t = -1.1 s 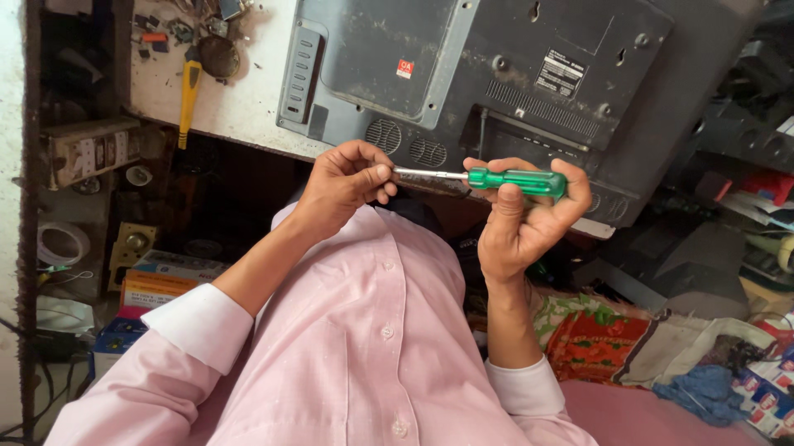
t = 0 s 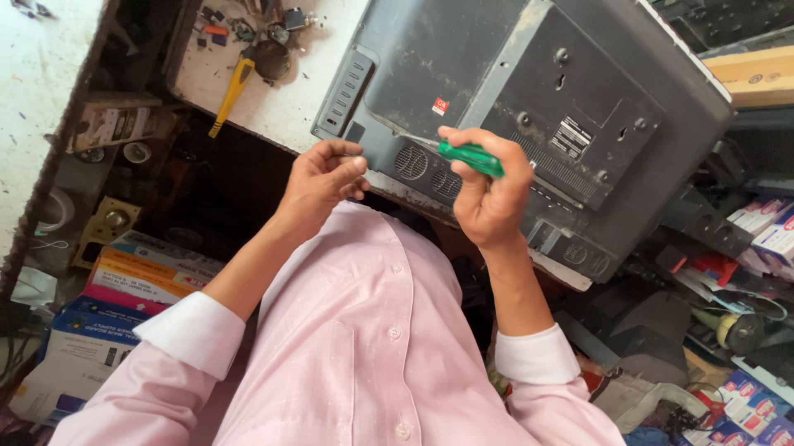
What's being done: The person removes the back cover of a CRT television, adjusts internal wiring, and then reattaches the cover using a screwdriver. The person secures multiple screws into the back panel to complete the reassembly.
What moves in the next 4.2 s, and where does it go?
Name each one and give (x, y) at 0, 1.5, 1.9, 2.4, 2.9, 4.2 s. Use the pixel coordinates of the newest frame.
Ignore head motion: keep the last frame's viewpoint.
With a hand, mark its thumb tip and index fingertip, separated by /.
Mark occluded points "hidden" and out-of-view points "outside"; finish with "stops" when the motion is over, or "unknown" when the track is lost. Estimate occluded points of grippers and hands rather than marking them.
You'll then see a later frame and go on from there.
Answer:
green-handled screwdriver: (453, 151) (420, 137) (422, 125) (411, 136) (419, 124) (417, 137)
left hand: (363, 161)/(361, 150) (334, 159)/(334, 149) (330, 157)/(330, 146) (306, 130)/(306, 122) (61, 30)/(61, 28) outside
right hand: (458, 159)/(472, 138) (405, 146)/(435, 120) (444, 128)/(453, 97) (415, 131)/(450, 145) (430, 121)/(463, 130) (412, 144)/(450, 152)

